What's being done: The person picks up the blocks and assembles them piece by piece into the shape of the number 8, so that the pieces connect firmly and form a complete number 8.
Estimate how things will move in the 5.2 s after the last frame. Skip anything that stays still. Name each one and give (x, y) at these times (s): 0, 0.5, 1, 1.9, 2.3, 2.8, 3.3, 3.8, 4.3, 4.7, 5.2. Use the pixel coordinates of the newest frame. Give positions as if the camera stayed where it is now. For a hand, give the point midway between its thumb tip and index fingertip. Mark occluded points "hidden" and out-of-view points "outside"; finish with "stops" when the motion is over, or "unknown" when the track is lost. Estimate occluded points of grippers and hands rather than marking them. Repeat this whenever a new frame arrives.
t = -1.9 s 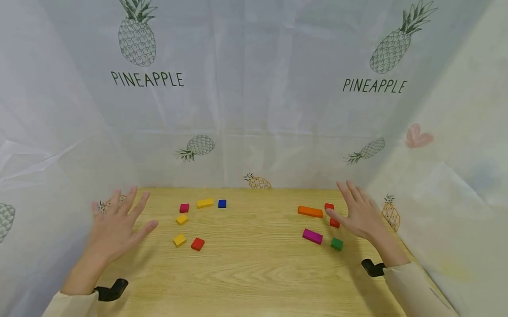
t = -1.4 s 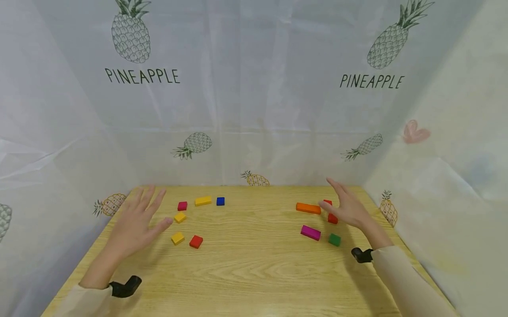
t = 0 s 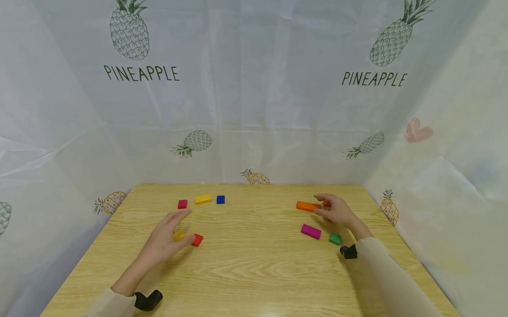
long orange block: (308, 206) (308, 206) (308, 206) (308, 206) (309, 206) (308, 206) (308, 206) (305, 205) (294, 205) (281, 207) (269, 217)
left hand: (190, 225) (193, 233) (193, 239) (195, 244) stops
right hand: (318, 205) (317, 208) (316, 209) (317, 209) (317, 209) (317, 209) (317, 209) (313, 208) (302, 208) (289, 211) (277, 221)

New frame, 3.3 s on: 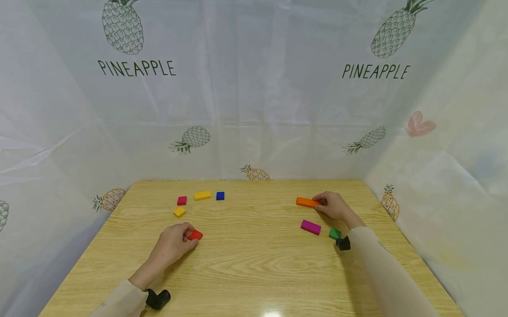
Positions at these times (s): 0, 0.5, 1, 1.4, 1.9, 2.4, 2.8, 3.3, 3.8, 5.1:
long orange block: (308, 203) (305, 202) (293, 201) (281, 203) (268, 213) (259, 226) (257, 231) stops
small red block: (196, 235) (196, 236) (195, 236) (196, 235) (195, 235) (196, 236) (195, 236) (195, 236) (196, 236) (206, 227)
left hand: (194, 242) (194, 242) (194, 242) (194, 242) (194, 243) (195, 243) (194, 243) (194, 243) (195, 242) (204, 232)
right hand: (317, 205) (313, 204) (302, 205) (289, 207) (276, 218) (267, 230) (264, 235) stops

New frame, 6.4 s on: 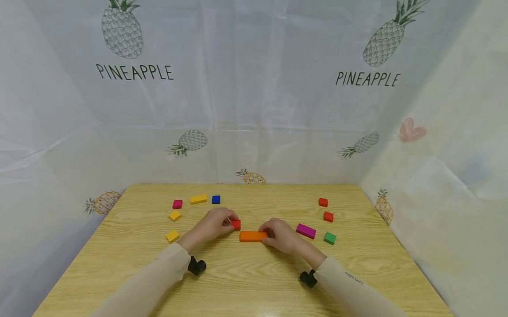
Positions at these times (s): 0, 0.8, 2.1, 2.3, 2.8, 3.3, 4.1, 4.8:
left hand: (236, 228) (236, 230) (235, 230) (236, 231) (235, 228) (215, 217) (177, 233) (172, 240)

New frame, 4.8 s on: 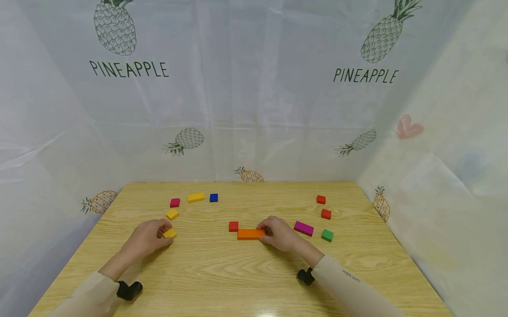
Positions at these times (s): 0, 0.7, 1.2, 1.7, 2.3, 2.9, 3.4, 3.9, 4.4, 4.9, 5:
small yellow block: (169, 233) (171, 233) (190, 231) (211, 238) (230, 243) stops
left hand: (169, 239) (171, 239) (189, 238) (210, 244) (230, 247) stops

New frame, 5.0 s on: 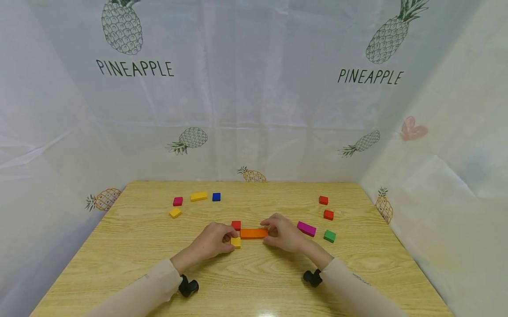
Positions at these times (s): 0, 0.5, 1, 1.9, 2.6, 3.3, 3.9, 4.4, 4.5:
small green block: (329, 236) (329, 236) (329, 236) (329, 235) (321, 227) (296, 218) (285, 218) (282, 219) (281, 219)
right hand: (264, 235) (297, 224) (329, 232) (332, 242) (324, 230) (298, 221) (288, 221) (284, 222) (283, 222)

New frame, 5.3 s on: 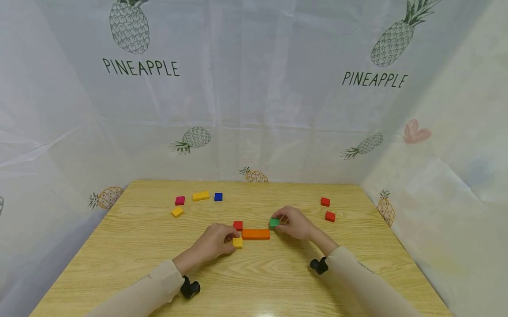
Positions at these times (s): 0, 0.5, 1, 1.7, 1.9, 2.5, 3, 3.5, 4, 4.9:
right hand: (276, 226) (275, 228) (274, 228) (274, 229) (274, 228) (274, 227) (282, 222) (304, 214) (324, 216) (332, 219)

